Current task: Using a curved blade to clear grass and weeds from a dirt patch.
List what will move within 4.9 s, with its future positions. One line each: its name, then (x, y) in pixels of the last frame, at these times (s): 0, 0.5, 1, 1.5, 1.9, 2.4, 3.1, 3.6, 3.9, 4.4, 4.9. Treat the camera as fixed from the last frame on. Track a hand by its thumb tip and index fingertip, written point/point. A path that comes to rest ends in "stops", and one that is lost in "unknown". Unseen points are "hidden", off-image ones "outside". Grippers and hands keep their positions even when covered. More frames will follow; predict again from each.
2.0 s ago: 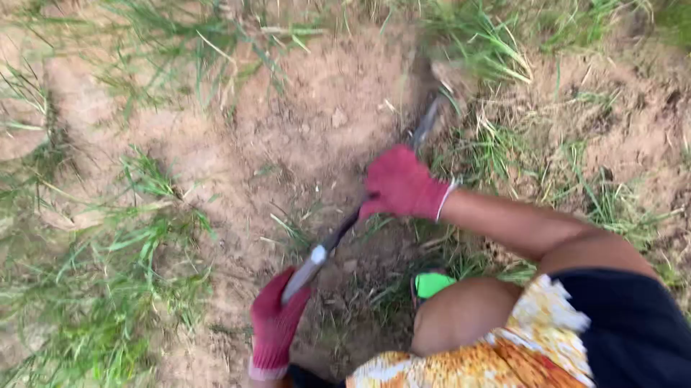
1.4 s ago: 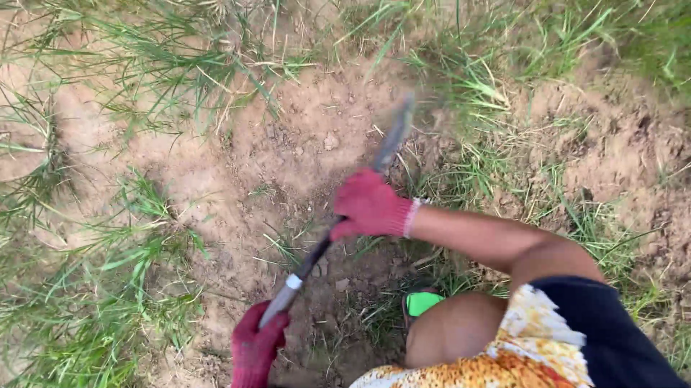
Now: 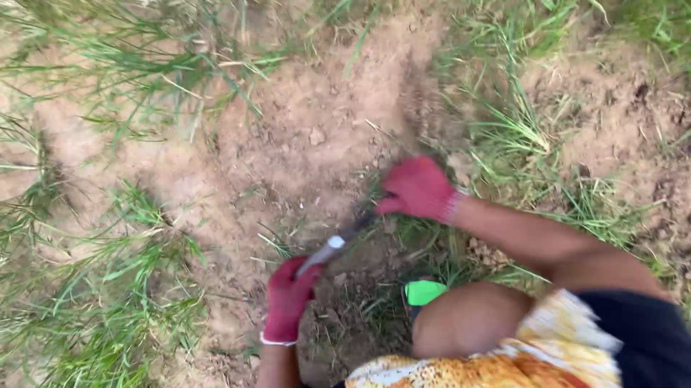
curved machete: (373, 216) (329, 189) (346, 181) (364, 168) (346, 197) (346, 207) (384, 182) (423, 187) (368, 197) (380, 181) (389, 174)
left hand: (316, 266)/(311, 260) (286, 264)/(286, 262) (308, 246)/(306, 242) (327, 236)/(320, 235) (295, 288)/(293, 278) (308, 296)/(299, 283) (347, 263)/(338, 251) (363, 242)/(357, 229) (318, 279)/(308, 261) (331, 255)/(321, 247) (327, 244)/(318, 230)
right hand: (380, 215)/(397, 196) (333, 195)/(345, 171) (350, 186)/(365, 161) (367, 177)/(380, 153) (343, 213)/(357, 186) (350, 227)/(367, 197) (384, 201)/(397, 178) (423, 194)/(449, 174) (374, 207)/(390, 182) (385, 191)/(403, 172) (386, 183)/(405, 163)

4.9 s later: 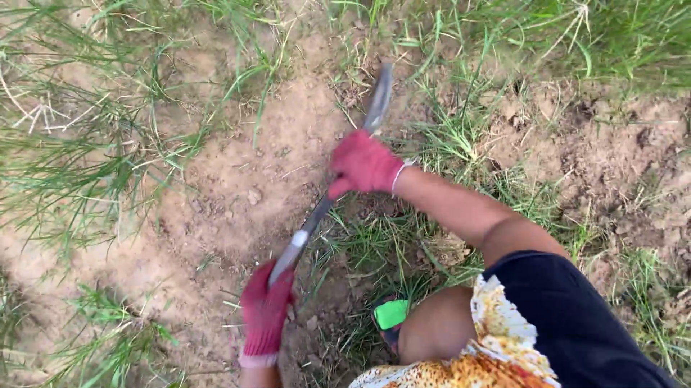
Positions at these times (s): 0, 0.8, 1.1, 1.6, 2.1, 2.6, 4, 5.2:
curved machete: (335, 190) (382, 219) (358, 187) (357, 143) (398, 135) (385, 134) (369, 107) (420, 78)
left hand: (290, 272)/(281, 260) (322, 270)/(309, 249) (333, 297)/(328, 276) (372, 272)/(366, 239) (303, 249)/(298, 230) (280, 254)/(276, 238) (241, 265)/(237, 250) (232, 262)/(232, 250)
right hand: (332, 199)/(347, 175) (388, 219)/(407, 201) (351, 211)/(354, 173) (382, 177)/(382, 175) (406, 165)/(404, 160) (396, 161)/(393, 162) (398, 152)/(394, 125) (416, 115)/(414, 107)

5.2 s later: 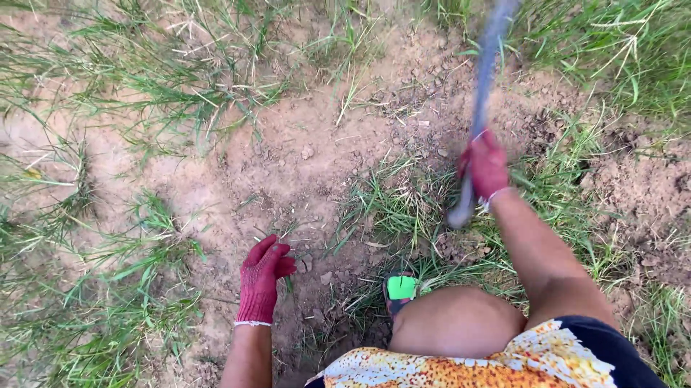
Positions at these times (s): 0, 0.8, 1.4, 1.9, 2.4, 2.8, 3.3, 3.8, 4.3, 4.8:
curved machete: (480, 108) (460, 118) (448, 102) (466, 89) (467, 82) (405, 133) (407, 141) (414, 124) (412, 135) (384, 174)
left hand: (277, 247)/(276, 236) (280, 248)/(278, 237) (269, 254)/(267, 242) (265, 259)/(263, 247) (259, 265)/(258, 253) (258, 267)/(257, 253) (260, 267)/(258, 255) (259, 266)/(258, 253) (260, 258)/(259, 244) (390, 234)/(380, 209)
right hand: (471, 141)/(469, 134) (462, 153)/(468, 133) (438, 132)/(441, 116) (454, 120)/(461, 97) (452, 111)/(454, 98) (423, 166)/(420, 145) (420, 169)/(419, 150) (422, 154)/(420, 135) (421, 172)/(419, 145) (386, 203)/(381, 196)

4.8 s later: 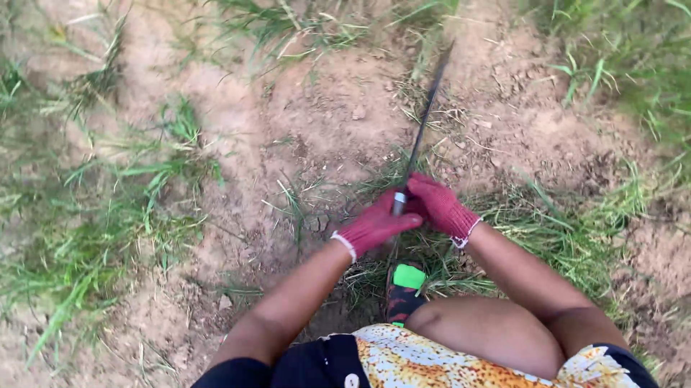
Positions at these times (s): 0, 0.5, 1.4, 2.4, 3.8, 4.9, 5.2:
curved machete: (415, 153) (329, 109) (432, 200) (450, 184) outside (415, 49) (440, 119)
left hand: (416, 215)/(405, 188) (322, 172)/(314, 161) (384, 234)/(394, 204) (427, 193)/(416, 187) (407, 44)/(412, 13) (388, 69)/(403, 50) (404, 126)/(433, 117)
right hand: (408, 183)/(403, 175) (446, 180)/(467, 149) (550, 208)/(577, 193) (549, 220)/(563, 199) (490, 140)/(499, 126) (508, 138)/(513, 133) (511, 138)/(516, 133)

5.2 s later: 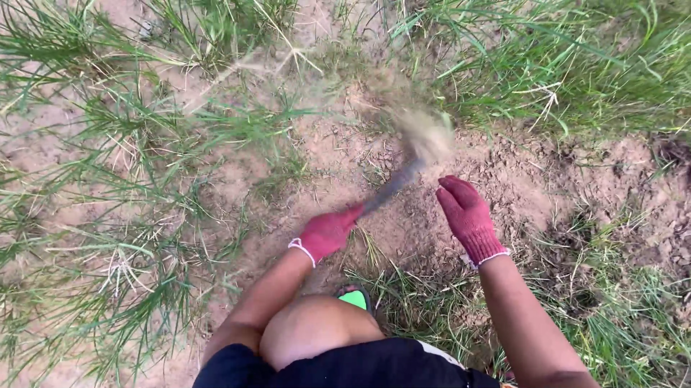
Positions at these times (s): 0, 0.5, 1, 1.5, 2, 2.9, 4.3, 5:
curved machete: (375, 202) (344, 189) (346, 166) (325, 143) (300, 129) (309, 124) (354, 148) (313, 144)
left hand: (349, 226)/(368, 204) (337, 201)/(337, 177) (342, 179)/(344, 159) (328, 173)/(328, 154) (312, 167)/(305, 142) (323, 154)/(315, 130) (357, 172)/(359, 156) (313, 173)/(314, 152)
right hand: (441, 191)/(443, 179) (450, 195)/(451, 185) (455, 196)/(456, 185) (455, 198)/(455, 187) (451, 193)/(451, 182) (454, 190)/(454, 179) (469, 189)/(469, 178) (461, 188)/(459, 175)

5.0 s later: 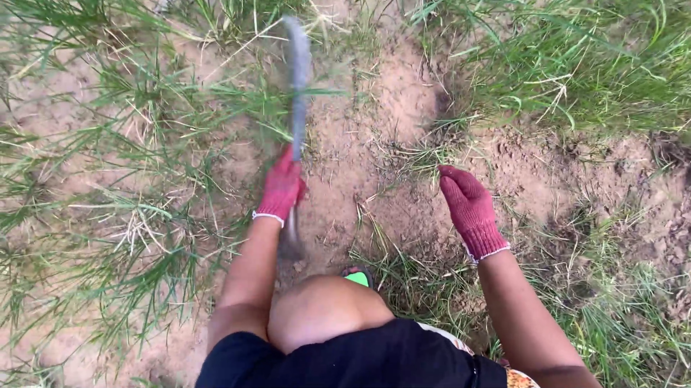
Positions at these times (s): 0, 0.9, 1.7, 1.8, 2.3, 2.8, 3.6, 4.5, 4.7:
curved machete: (297, 138) (326, 147) (314, 164) (322, 174) (301, 151) (282, 133) (279, 86) (336, 101) (360, 153)
left hand: (296, 166)/(298, 146) (319, 160)/(317, 134) (307, 182)/(311, 173) (314, 198)/(315, 173) (297, 182)/(295, 158) (289, 157)/(282, 137) (293, 117)/(300, 109) (338, 119)/(339, 112) (356, 165)/(359, 141)
right hand: (442, 183)/(440, 171) (438, 180)/(438, 169) (441, 179)/(441, 169) (438, 177)/(439, 167) (439, 173)/(438, 162) (435, 171)/(435, 160) (437, 171)/(436, 160) (437, 164)/(436, 151) (431, 166)/(429, 151)

